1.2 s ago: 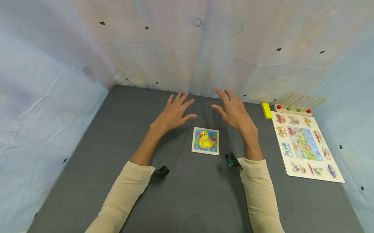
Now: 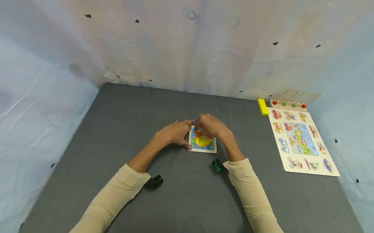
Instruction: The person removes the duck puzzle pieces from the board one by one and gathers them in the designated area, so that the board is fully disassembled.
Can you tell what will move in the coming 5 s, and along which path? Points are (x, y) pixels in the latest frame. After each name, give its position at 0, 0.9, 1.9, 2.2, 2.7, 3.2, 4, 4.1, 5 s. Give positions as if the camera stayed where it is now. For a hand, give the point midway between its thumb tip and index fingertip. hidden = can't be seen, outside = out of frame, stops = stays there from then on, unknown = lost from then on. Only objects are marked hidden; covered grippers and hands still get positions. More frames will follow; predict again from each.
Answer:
blue corner puzzle piece with orange beak: (196, 132) (196, 132) (222, 122) (231, 126) (232, 130) (226, 130) hidden hidden hidden
right hand: (193, 134) (193, 132) (220, 121) (229, 125) (230, 128) (225, 128) (209, 128) (203, 132) (201, 134)

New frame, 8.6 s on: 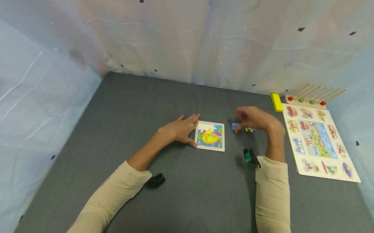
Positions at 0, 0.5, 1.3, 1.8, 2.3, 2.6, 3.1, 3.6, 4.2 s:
blue and green corner puzzle piece with pink tab: (219, 129) (219, 129) (219, 129) (220, 128) (245, 120) (264, 129) stops
right hand: (233, 124) (224, 123) (215, 132) (216, 130) (241, 123) (261, 129) (261, 131) (259, 127) (210, 122)

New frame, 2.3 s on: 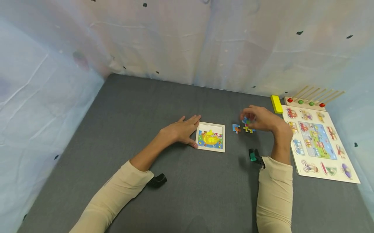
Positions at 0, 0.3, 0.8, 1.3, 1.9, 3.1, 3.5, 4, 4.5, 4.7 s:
blue and green corner puzzle piece with pink tab: (245, 121) (264, 130) stops
blue and yellow duck chest puzzle piece: (203, 137) (203, 137) (203, 137) (203, 137) (203, 137) (203, 135) (203, 135) (203, 134) (225, 126) (235, 133)
right hand: (242, 124) (261, 129) (261, 132) (259, 128) (211, 123) (203, 137) (203, 136) (203, 135) (225, 127) (235, 131)

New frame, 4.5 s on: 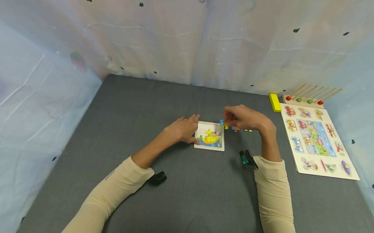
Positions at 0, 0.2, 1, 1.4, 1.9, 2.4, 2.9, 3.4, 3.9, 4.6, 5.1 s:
blue and yellow duck chest puzzle piece: (224, 124) (234, 132) (235, 138) stops
yellow duck body puzzle piece: (209, 135) (209, 135) (209, 135) (209, 135) (209, 135) (209, 135) (209, 135) (209, 134) (207, 132) (247, 132) (250, 139)
right hand: (223, 125) (233, 130) (239, 140) (240, 139) (223, 131) (208, 135) (209, 138) (207, 137) (205, 136) (244, 132) (250, 139)

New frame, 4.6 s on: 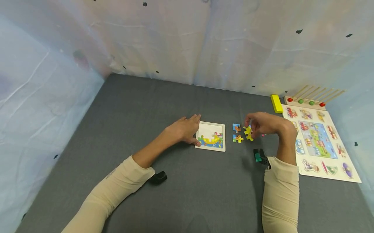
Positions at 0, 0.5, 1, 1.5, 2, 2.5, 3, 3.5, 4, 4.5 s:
yellow duck body puzzle piece: (248, 133) (252, 140) stops
pink and yellow duck tail puzzle piece: (219, 137) (219, 137) (219, 137) (219, 137) (219, 137) (218, 136) (219, 135) (220, 133) (247, 130) (263, 142)
right hand: (246, 132) (251, 139) (250, 140) (245, 135) (224, 134) (218, 139) (218, 139) (220, 135) (248, 130) (264, 141)

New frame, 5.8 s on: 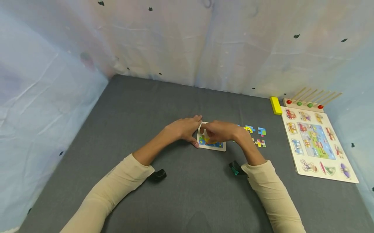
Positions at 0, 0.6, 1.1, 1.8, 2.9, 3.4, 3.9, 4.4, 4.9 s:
blue corner puzzle piece with green lily pad: (202, 141) (202, 141) (202, 141) (202, 141) (238, 152) stops
right hand: (202, 140) (202, 142) (202, 142) (200, 139) (238, 150) (238, 154) (234, 149) (212, 142) (211, 145)

